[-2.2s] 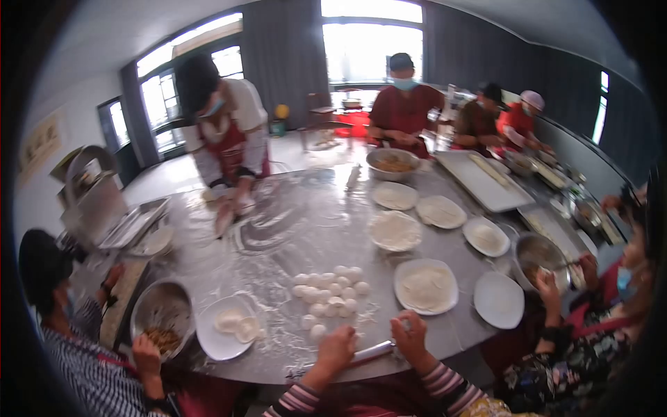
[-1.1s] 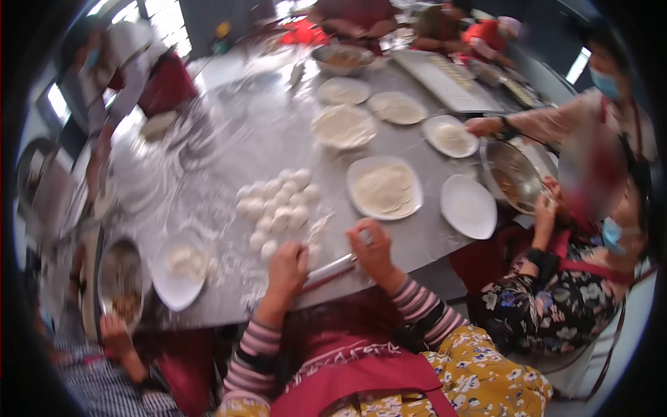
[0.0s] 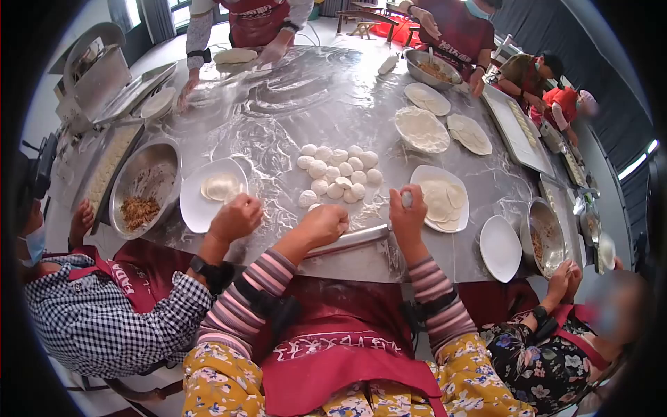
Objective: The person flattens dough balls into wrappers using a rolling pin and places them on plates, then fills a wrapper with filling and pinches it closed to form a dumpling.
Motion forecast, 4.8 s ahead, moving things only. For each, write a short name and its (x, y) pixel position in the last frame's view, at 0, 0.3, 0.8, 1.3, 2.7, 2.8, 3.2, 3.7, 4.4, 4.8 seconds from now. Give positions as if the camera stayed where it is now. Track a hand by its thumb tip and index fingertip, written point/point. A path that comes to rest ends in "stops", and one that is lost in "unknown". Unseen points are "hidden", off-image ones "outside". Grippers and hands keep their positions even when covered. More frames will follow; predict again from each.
metal rolling pin with handle: (349, 240) (347, 248) (347, 249) (348, 249) (345, 264) (346, 255) (352, 257) (338, 256) (341, 257) (350, 246)
dough ball / wrapper: (347, 234) (348, 236) (351, 236) (354, 233) (349, 239) (351, 236) (355, 236) (235, 194) stops
dough ball / wrapper: (315, 207) (315, 207) (315, 207) (315, 207) (315, 207) (315, 207) (315, 207) (315, 207) (327, 225) (348, 230)
left hand: (344, 225)/(341, 222) (342, 229)/(340, 228) (345, 230)/(343, 228) (346, 231)/(344, 229) (341, 230)/(340, 229) (344, 233)/(343, 231) (345, 239)/(341, 232) (222, 177)/(216, 171) (332, 223)/(326, 218) (353, 232)/(349, 228)
right hand: (393, 192)/(403, 193) (397, 204)/(406, 206) (399, 207)/(408, 209) (399, 206)/(408, 205) (405, 227)/(413, 229) (402, 216)/(411, 215) (406, 224)/(413, 227) (403, 219)/(411, 223) (400, 226)/(410, 227) (393, 202)/(403, 203)

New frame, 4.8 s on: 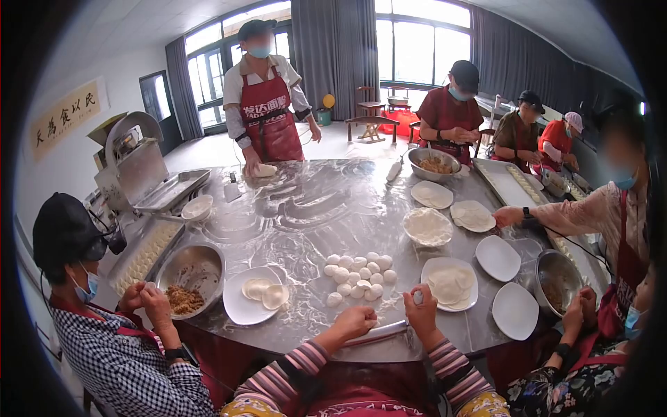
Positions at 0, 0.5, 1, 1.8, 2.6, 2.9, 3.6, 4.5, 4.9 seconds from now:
metal rolling pin with handle: (373, 334) (376, 332) (376, 334) (381, 347) (376, 335) (380, 341) (373, 331) (366, 348) (371, 344)
left hand: (375, 323)/(372, 320) (373, 323)/(370, 321) (368, 322)/(365, 322) (363, 326)/(363, 324) (370, 322)/(364, 322) (359, 327)/(353, 328) (371, 321)/(367, 320) (361, 322)/(361, 321) (363, 328)/(362, 324)
right hand: (406, 294)/(414, 293) (404, 291)/(413, 287) (404, 288)/(413, 283) (413, 313)/(424, 307) (404, 291)/(414, 287) (406, 305)/(416, 300) (401, 287)/(410, 283) (413, 318)/(422, 313) (416, 310)/(423, 309)

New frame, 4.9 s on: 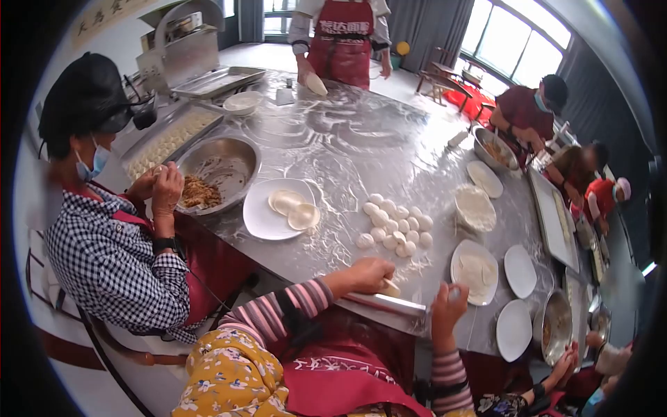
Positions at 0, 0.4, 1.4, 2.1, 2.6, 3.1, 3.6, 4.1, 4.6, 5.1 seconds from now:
metal rolling pin with handle: (385, 302) (378, 305) (386, 306) (398, 299) stops
dough ball / wrapper: (389, 287) (300, 214) (290, 210) stops
dough ball / wrapper: (365, 241) (365, 241) (403, 273) hidden hidden hidden hidden hidden hidden (394, 285)
left hand: (384, 283)/(384, 278) (284, 193)/(281, 186) (408, 274)/(409, 268) (390, 280)/(386, 277) (393, 280)/(389, 275) (390, 279)/(387, 275) (389, 282)/(386, 277) (389, 281)/(384, 278) (385, 281)/(384, 278) (391, 282)/(389, 280)
right hand: (442, 285)/(449, 287) (443, 295)/(449, 300) (438, 292)/(446, 296) (442, 273)/(453, 273) (441, 262)/(451, 261) (443, 261)/(453, 261) (441, 262)/(452, 263) (441, 264)/(452, 263) (438, 267)/(449, 267) (441, 273)/(452, 272)

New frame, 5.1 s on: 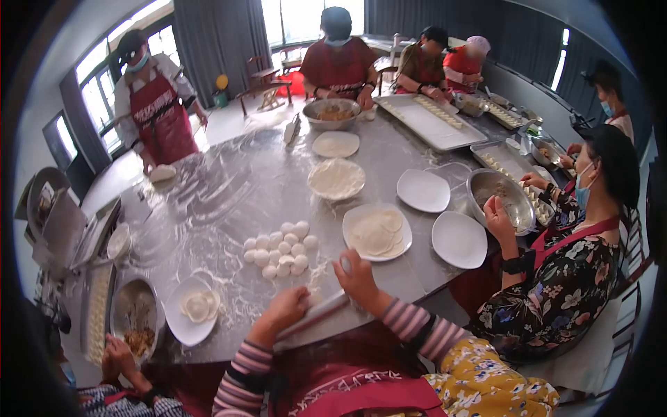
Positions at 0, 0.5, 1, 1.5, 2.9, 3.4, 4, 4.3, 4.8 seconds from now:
dough ball / wrapper: (313, 299) (319, 300) (314, 301) (317, 298) (199, 304) stops
dough ball / wrapper: hidden (297, 267) (297, 267) (297, 267) (308, 298) (312, 305) (317, 302) (313, 301) (313, 298)
right hand: (334, 263)/(342, 255) (343, 266)/(349, 261) (349, 275)/(358, 270) (350, 273)/(357, 270) (345, 272)/(354, 271) (342, 268)/(351, 265) (338, 265)/(346, 261) (340, 267)/(347, 262) (336, 262)/(344, 258)

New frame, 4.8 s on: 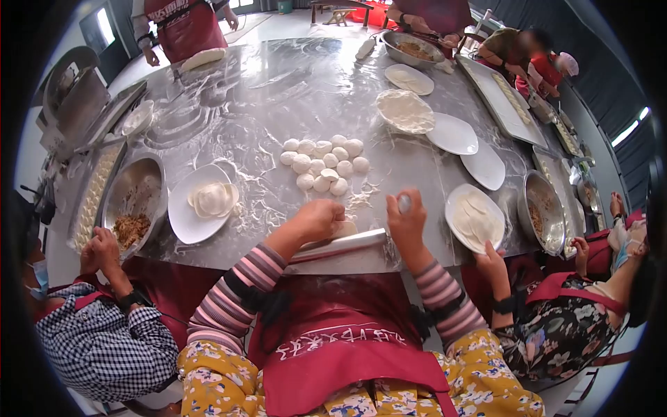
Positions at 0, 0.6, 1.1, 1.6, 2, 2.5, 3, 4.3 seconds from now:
metal rolling pin with handle: (339, 245) (337, 262) (341, 249) (342, 248) (345, 232) (344, 239) (332, 260) (340, 257)
dough ball / wrapper: (345, 227) (343, 225) (345, 227) (349, 230) (348, 218) (348, 220) (301, 212) (211, 197)
left hand: (339, 223)/(337, 221) (337, 218)/(334, 215) (337, 225)/(332, 225) (342, 224)/(338, 223) (348, 216)/(343, 217) (344, 219)/(340, 217) (292, 218)/(295, 210) (340, 177)/(337, 172)
right hand: (389, 198)/(400, 197) (397, 227)/(408, 228) (394, 206)/(404, 205) (391, 202)/(402, 201) (381, 178)/(392, 176) (385, 187)/(395, 185) (399, 222)/(406, 225) (399, 216)/(411, 217)

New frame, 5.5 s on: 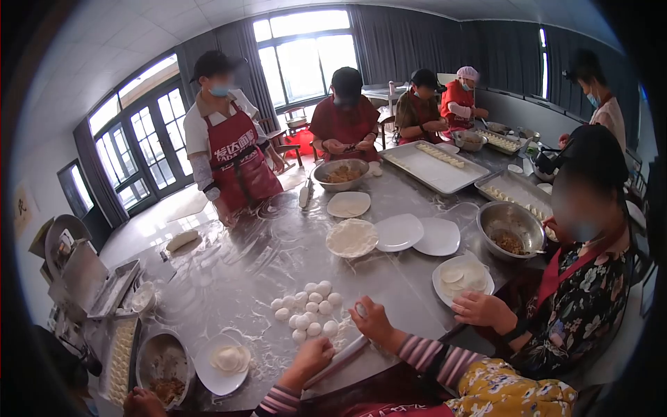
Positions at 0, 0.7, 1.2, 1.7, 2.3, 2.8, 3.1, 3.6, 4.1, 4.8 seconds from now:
metal rolling pin with handle: (339, 359) (340, 368) (340, 366) (338, 361) (342, 368) (341, 365) (338, 355) (338, 354) (339, 372) (339, 373)
dough ball / wrapper: (331, 348) (339, 356) (342, 354) (347, 348) (349, 352) (350, 349) (346, 343) (305, 348) (262, 349) (225, 359)
left hand: (333, 352)/(331, 352) (336, 354)/(334, 351) (335, 349)/(334, 351) (336, 347)/(333, 347) (339, 345)/(336, 346) (339, 347)/(337, 346) (339, 344)/(336, 343) (333, 349)/(333, 346) (250, 348)/(249, 342) (301, 332)/(291, 328)
right hand: (350, 310)/(358, 304) (359, 323)/(367, 317) (362, 322)/(367, 317) (358, 313)/(365, 309) (369, 324)/(374, 321) (365, 320)/(371, 317) (354, 308)/(361, 304) (351, 305)/(356, 304) (372, 325)/(377, 322) (373, 326)/(378, 324)

